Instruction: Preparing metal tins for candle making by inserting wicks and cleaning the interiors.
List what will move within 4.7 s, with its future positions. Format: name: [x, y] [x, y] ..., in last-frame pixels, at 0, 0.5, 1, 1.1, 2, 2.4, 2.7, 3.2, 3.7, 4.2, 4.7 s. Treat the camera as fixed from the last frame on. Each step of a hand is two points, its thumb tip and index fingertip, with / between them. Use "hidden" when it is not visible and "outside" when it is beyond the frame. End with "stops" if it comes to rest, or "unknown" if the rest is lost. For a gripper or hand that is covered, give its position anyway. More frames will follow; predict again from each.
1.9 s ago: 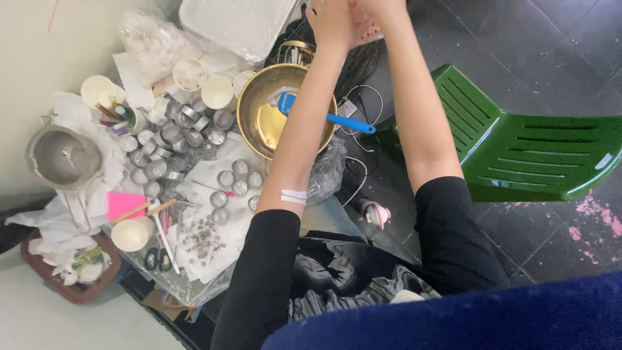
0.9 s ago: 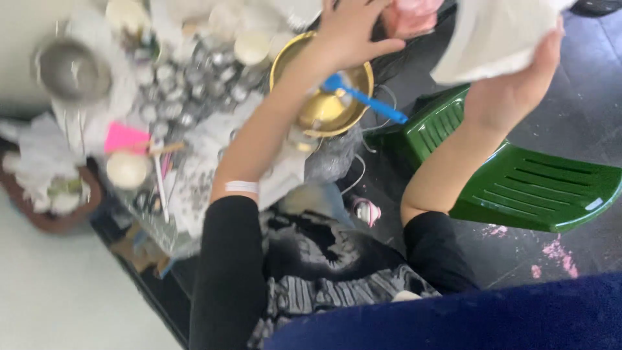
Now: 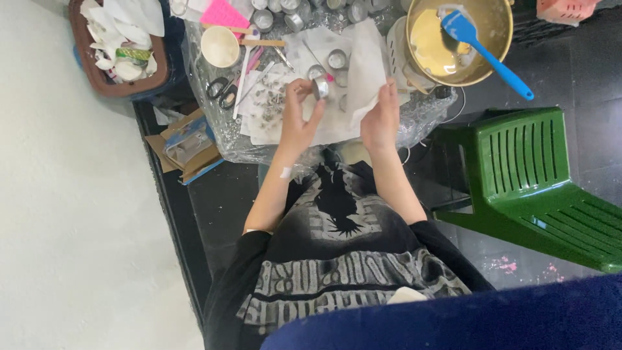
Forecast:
white paper tissue: [365, 73] [327, 105] [333, 119] [334, 129] [352, 143] [354, 145] [352, 114] [354, 91] [426, 73] [328, 82] [344, 96]
small round metal tin: [320, 87] hidden hidden hidden hidden hidden [322, 112] [310, 103] hidden hidden hidden
small round metal tin: [316, 73] [316, 73] [316, 73] [316, 73] [316, 73] [316, 73] [316, 73] [319, 75] [321, 77] [330, 88] [342, 106]
left hand: [323, 103]/[312, 87] [332, 119]/[327, 92] [337, 130]/[332, 99] [340, 137]/[332, 99] [338, 137]/[340, 120] [338, 139]/[343, 119] [328, 124]/[318, 98] [308, 118]/[310, 98] [324, 87]/[315, 61] [337, 118]/[331, 88] [339, 116]/[336, 91]
right hand: [387, 88]/[380, 76] [339, 119]/[341, 90] [344, 122]/[347, 97] [344, 119]/[343, 97] [345, 122]/[341, 110] [343, 125]/[339, 113] [380, 101]/[368, 91] [399, 118]/[392, 80] [426, 116]/[453, 79] [349, 116]/[341, 95] [346, 116]/[350, 96]

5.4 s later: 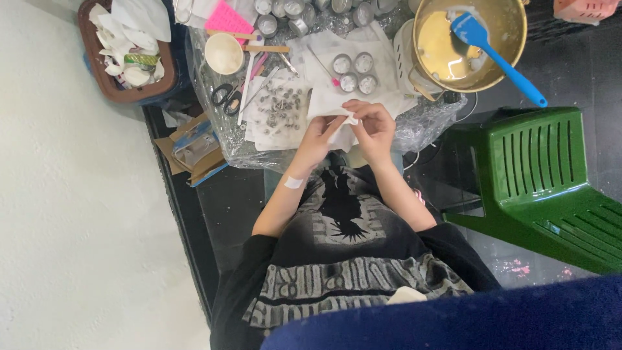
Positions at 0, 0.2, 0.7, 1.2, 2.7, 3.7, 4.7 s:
white paper tissue: [337, 115] [341, 116] [430, 116] [399, 106] [335, 105] [348, 139] [354, 148]
small round metal tin: [342, 64] [342, 64] [342, 64] [340, 65] hidden [347, 109] [355, 106]
left hand: [342, 118]/[344, 110] [343, 119]/[346, 110] [335, 125]/[336, 104] [332, 75]/[340, 56] [339, 116]/[344, 103] [346, 125]/[353, 98] [352, 121]/[341, 104]
right hand: [348, 119]/[354, 116] [356, 118]/[364, 112] [461, 119]/[473, 123] [429, 112]/[440, 109] [352, 122]/[339, 105] [357, 107]/[352, 97] [367, 103]/[352, 99]

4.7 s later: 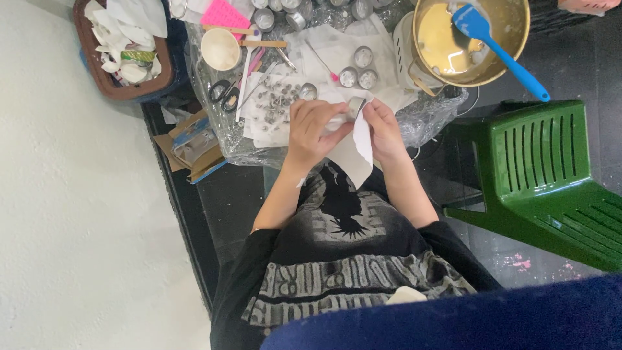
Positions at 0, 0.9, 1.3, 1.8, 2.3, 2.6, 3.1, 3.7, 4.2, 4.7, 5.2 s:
white paper tissue: [356, 148] [386, 128] [389, 127] [383, 127] [374, 103] [367, 108] [350, 128] [353, 133] [341, 142] [349, 142] [384, 125]
small round metal tin: [356, 107] [319, 74] [331, 54] stops
small round metal tin: [348, 77] [348, 77] [348, 77] [345, 69] [337, 96] [349, 104] [356, 110] [349, 107] [343, 105] [344, 117] [343, 71]
left hand: [353, 122]/[342, 105] [325, 87]/[316, 56] [344, 80]/[345, 48] [350, 86]/[345, 49] [332, 112]/[340, 78] [344, 123]/[348, 86] [360, 132]/[358, 97] [350, 129]/[351, 104] [344, 123]/[339, 93] [343, 130]/[345, 101] [339, 85]/[344, 55]
right hand: [368, 103]/[353, 98] [400, 103]/[397, 101] [408, 109]/[402, 116] [395, 125]/[396, 103] [403, 109]/[396, 91] [388, 116]/[379, 97] [361, 119]/[362, 104] [364, 114]/[353, 111] [355, 114]/[347, 106] [355, 122]/[352, 102] [393, 109]/[392, 103]

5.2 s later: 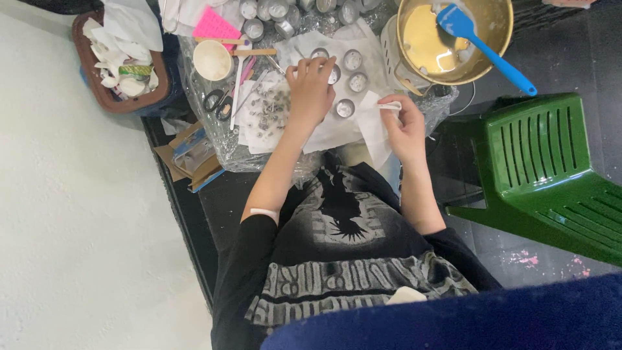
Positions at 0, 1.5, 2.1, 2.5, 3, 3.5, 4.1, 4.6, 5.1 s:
white paper tissue: [375, 124] [366, 133] [361, 134] [362, 135] [358, 137] [355, 137] stops
left hand: [330, 87]/[333, 58] [350, 31]/[350, 30] [408, 9]/outside [346, 24]/[346, 26] [344, 24]/[344, 25] [353, 29]/[350, 32] [353, 15]/[350, 9] [420, 12]/[416, 8] [337, 33]/[337, 32]
right hand: [383, 109]/[382, 103] [371, 120]/[369, 112] [366, 122]/[363, 115] [365, 123]/[362, 115] [362, 125]/[360, 116] [360, 127]/[358, 118] [359, 128]/[357, 120] [358, 126]/[356, 119] [354, 129]/[353, 121]

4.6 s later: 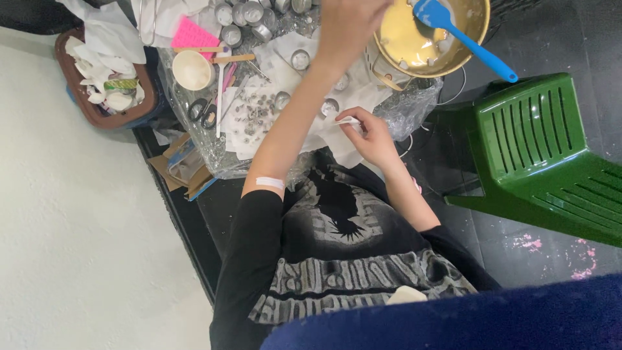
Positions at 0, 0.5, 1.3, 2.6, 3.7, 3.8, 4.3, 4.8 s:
left hand: [393, 8]/[389, 4] [318, 33]/[317, 32] [322, 23]/[319, 25] unknown
right hand: [343, 127]/[340, 120] [340, 130]/[338, 122] [339, 130]/[338, 122] [340, 129]/[338, 121] [343, 124]/[340, 116] [347, 123]/[344, 114] [352, 113]/[345, 104] [343, 114]/[338, 105]

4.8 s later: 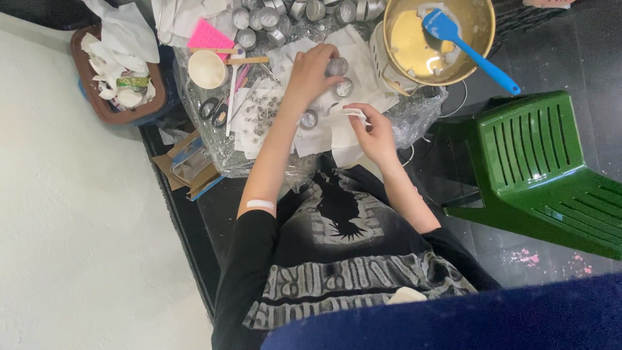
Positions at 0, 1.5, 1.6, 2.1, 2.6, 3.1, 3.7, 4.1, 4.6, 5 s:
white paper tissue: [346, 134] [338, 111] [341, 119] [330, 124] [350, 119] [374, 115] [372, 117] [366, 109] [347, 112] [347, 118]
small round metal tin: [336, 67] hidden hidden hidden [330, 89] [335, 65] [331, 64] stops
small round metal tin: [343, 87] [343, 87] [343, 87] [343, 87] [343, 87] [343, 87] [340, 75] [328, 99] hidden hidden
left hand: [342, 81]/[336, 56] [338, 117]/[335, 95] [337, 117]/[333, 94] [331, 119]/[323, 93] [336, 99]/[323, 75] [345, 78]/[344, 54] [343, 86]/[342, 73] [336, 106]/[338, 97] [341, 118]/[343, 101] [344, 116]/[343, 94]
right hand: [350, 117]/[345, 108] [347, 118]/[343, 107] [346, 119]/[342, 99] [335, 125]/[341, 111] [360, 113]/[367, 103] [393, 118]/[390, 111] [396, 118]/[389, 112] [390, 119]/[386, 102] [350, 123]/[351, 111] [353, 119]/[354, 95]

